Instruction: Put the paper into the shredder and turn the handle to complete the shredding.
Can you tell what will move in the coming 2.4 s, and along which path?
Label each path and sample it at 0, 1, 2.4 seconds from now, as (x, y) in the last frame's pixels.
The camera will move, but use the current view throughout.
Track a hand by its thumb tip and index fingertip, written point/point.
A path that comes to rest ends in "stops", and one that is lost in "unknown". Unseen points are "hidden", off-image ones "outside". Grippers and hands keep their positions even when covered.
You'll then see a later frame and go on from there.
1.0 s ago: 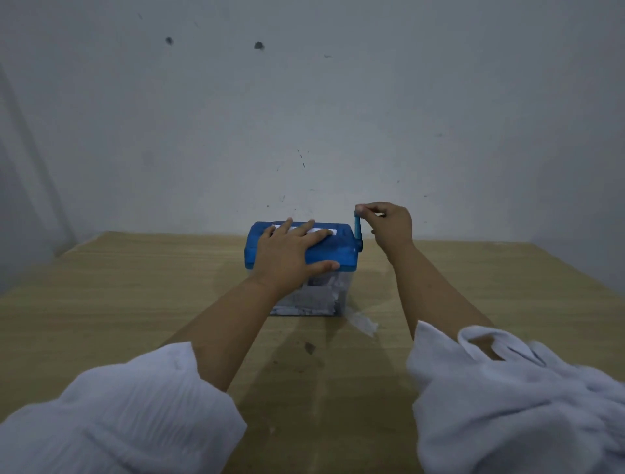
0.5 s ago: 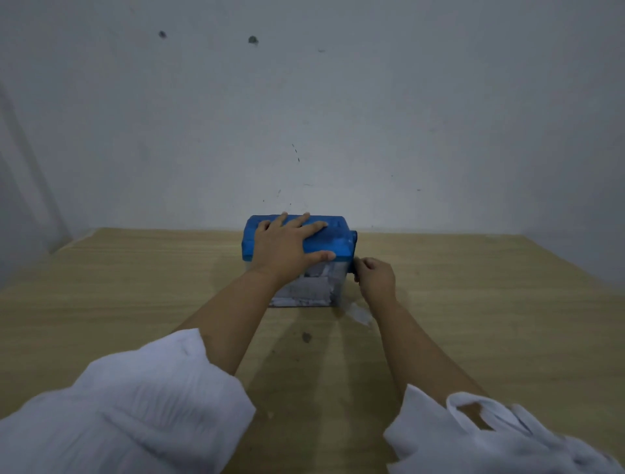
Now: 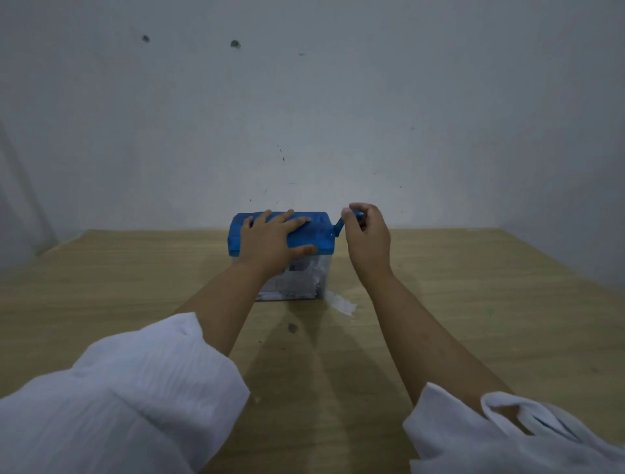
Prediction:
hand-crank paper shredder with blue lid: (282, 252) (285, 253) (306, 208)
left hand: (316, 243)/(307, 213) (312, 245)/(304, 213) (299, 203)/(296, 183)
right hand: (348, 209)/(348, 209) (342, 249)/(338, 257) (322, 209)/(320, 184)

